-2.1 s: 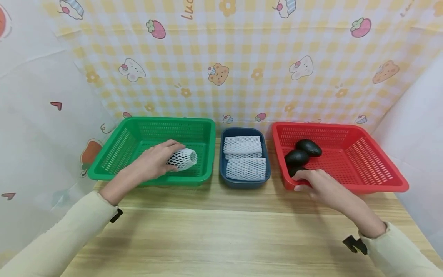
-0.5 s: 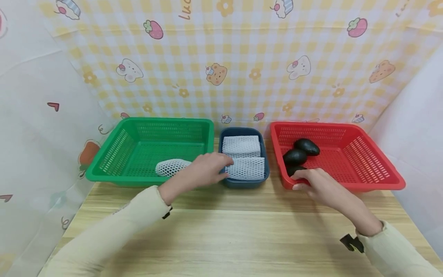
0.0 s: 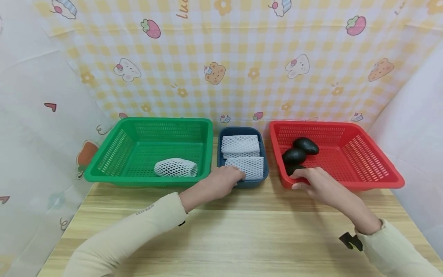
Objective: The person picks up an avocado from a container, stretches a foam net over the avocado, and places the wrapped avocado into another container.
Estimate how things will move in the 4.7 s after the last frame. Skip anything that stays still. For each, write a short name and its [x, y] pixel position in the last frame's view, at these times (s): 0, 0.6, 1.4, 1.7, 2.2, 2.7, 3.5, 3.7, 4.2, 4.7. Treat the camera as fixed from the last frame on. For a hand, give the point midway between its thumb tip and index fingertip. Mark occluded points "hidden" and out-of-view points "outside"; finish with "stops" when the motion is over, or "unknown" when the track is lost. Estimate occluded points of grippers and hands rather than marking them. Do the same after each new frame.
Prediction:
dark avocado: [295, 169] [295, 169] [295, 169] [295, 169] [295, 169] [295, 169] [296, 171] [296, 171] [299, 168] [303, 159]
right hand: [289, 188] [289, 188] [310, 170] [307, 170] [302, 170] [299, 175] [297, 176] [298, 176] [303, 171] [308, 164]

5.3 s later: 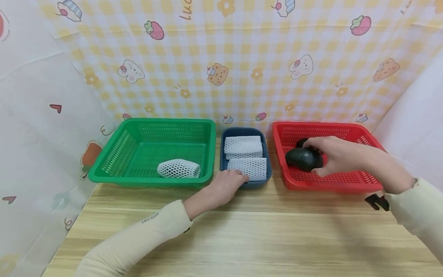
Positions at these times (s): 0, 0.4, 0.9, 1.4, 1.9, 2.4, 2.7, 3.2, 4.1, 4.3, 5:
dark avocado: [305, 158] [294, 165] [274, 190] [265, 202] [263, 209] stops
left hand: [241, 183] [241, 183] [241, 184] [241, 184] [240, 183] [243, 181] [247, 176] [248, 173] [245, 167] stops
right hand: [308, 166] [297, 173] [277, 194] [267, 205] [265, 211] stops

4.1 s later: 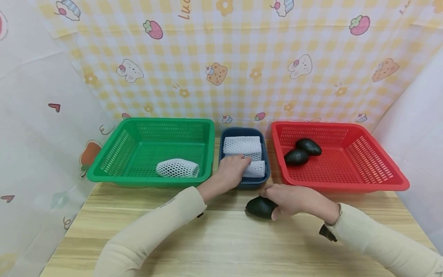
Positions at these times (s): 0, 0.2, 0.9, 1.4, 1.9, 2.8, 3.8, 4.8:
white foam net sleeve: [249, 169] [249, 170] [249, 168] [250, 170] [241, 168] [219, 169] [216, 169] [228, 173]
left hand: [243, 167] [244, 166] [244, 166] [244, 168] [235, 165] [215, 163] [210, 163] [220, 165]
right hand: [265, 211] [265, 211] [266, 211] [265, 211] [265, 212] [265, 210] [261, 197] [251, 172]

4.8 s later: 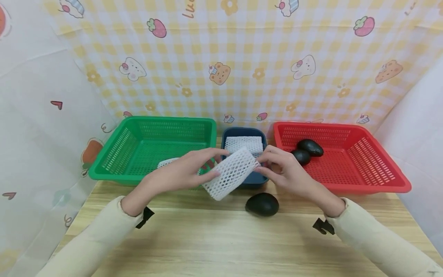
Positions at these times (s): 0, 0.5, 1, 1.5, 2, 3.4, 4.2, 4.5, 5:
dark avocado: [262, 205] [262, 205] [262, 205] [262, 205] [262, 205] [267, 195] [278, 174] [274, 170] [266, 169]
left hand: [223, 165] [214, 168] [216, 169] [202, 155] [204, 158] [205, 164] [202, 162] [205, 160] [211, 159]
right hand: [253, 172] [258, 169] [260, 171] [257, 181] [254, 188] [264, 199] [276, 178] [272, 175] [263, 172]

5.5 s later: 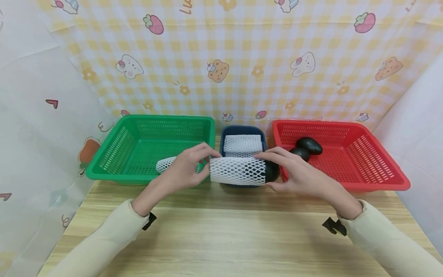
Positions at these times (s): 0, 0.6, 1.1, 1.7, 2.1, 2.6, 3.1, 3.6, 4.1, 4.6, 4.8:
dark avocado: [263, 171] [260, 169] [257, 169] [254, 170] [253, 168] [249, 168] [248, 170] [244, 169] stops
left hand: [211, 162] [237, 169] [236, 170] [236, 169] [234, 167] [234, 168] [235, 169] [238, 168] [239, 171] stops
right hand: [258, 173] [258, 171] [257, 171] [256, 173] [258, 171] [255, 172] [255, 174] [254, 175] [252, 176] [250, 175] [248, 175]

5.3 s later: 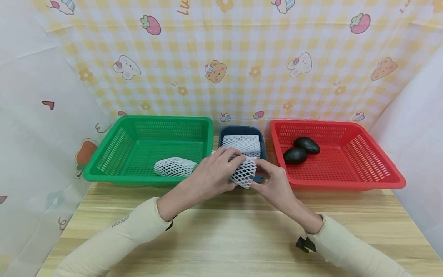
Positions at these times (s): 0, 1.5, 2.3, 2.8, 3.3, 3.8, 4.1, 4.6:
dark avocado: [238, 169] [222, 163] [181, 149] [148, 150] [135, 156] [136, 164] [140, 170] [140, 170]
white foam net sleeve: [240, 170] [226, 163] [185, 150] [153, 151] [139, 157] [139, 164] [142, 170] [142, 170]
left hand: [239, 173] [223, 164] [182, 150] [150, 152] [137, 157] [136, 163] [138, 164] [161, 157]
right hand: [244, 173] [263, 171] [291, 186] stops

